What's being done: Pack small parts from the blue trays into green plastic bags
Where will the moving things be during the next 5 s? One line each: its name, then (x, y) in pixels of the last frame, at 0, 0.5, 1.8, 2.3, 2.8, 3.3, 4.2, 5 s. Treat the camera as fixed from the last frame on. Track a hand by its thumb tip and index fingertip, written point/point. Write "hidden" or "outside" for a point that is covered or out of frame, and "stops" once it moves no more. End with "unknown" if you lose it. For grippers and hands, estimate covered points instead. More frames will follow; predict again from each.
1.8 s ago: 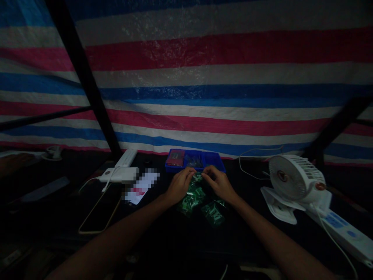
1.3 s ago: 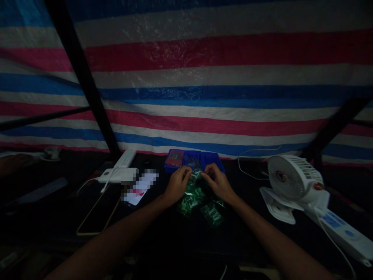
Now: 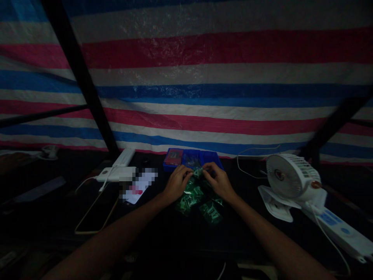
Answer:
left hand: (192, 174)/(193, 175) (191, 173)/(194, 172) (190, 172)/(193, 170) (190, 171)/(192, 167) (189, 172)/(192, 166) (191, 172)/(192, 178) (188, 172)/(193, 168) (191, 173)/(193, 170)

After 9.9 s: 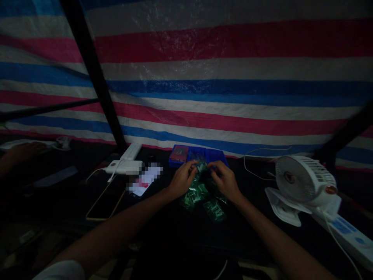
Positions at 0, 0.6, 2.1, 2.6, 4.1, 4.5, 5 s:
small green plastic bag: (201, 168) (201, 167) (222, 161) (214, 162) stops
small green plastic bag: hidden hidden hidden (196, 178) (199, 178) (200, 175) (203, 171)
left hand: (196, 170)/(198, 163) (196, 171)/(198, 163) (197, 171)/(200, 172) (202, 181)/(200, 172) (196, 175)/(201, 175) (196, 171)/(201, 172) (199, 172)/(200, 171)
right hand: (212, 170)/(208, 168) (209, 170)/(207, 169) (226, 161)/(222, 159) (221, 163)/(217, 160) (214, 166)/(211, 164) (205, 176)/(201, 171) (208, 171)/(204, 169)

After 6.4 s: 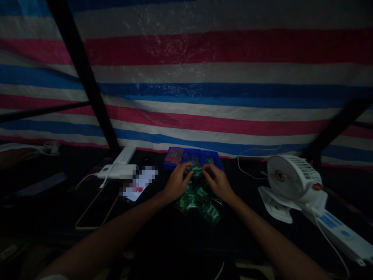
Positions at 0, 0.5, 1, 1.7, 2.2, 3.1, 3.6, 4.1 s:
left hand: (192, 172)/(193, 167) (192, 173)/(194, 168) (192, 171)/(194, 175) (195, 174)/(194, 176) (193, 172)/(194, 173) (193, 172)/(194, 172) (189, 170)/(194, 167) (191, 170)/(193, 172)

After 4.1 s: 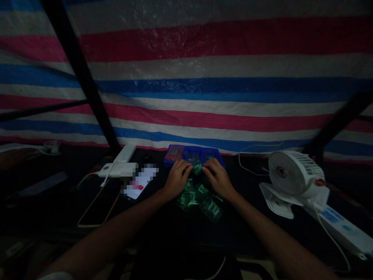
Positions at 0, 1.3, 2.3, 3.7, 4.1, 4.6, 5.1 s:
left hand: (192, 167)/(193, 169) (192, 168)/(194, 168) (191, 169)/(193, 163) (193, 168)/(193, 172) (194, 170)/(192, 175) (194, 171)/(195, 166) (191, 169)/(197, 162)

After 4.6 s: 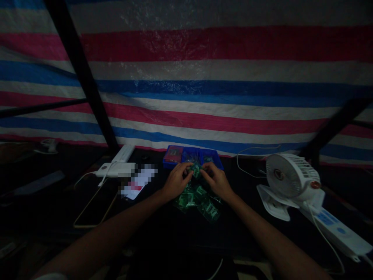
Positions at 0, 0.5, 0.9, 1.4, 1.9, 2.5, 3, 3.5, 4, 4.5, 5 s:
left hand: (193, 173)/(193, 167) (190, 171)/(195, 163) (191, 169)/(191, 174) (193, 172)/(194, 172) (193, 172)/(193, 172) (190, 170)/(194, 166) (191, 172)/(194, 168) (191, 170)/(191, 166) (190, 171)/(190, 163) (188, 169)/(195, 166) (190, 168)/(190, 175)

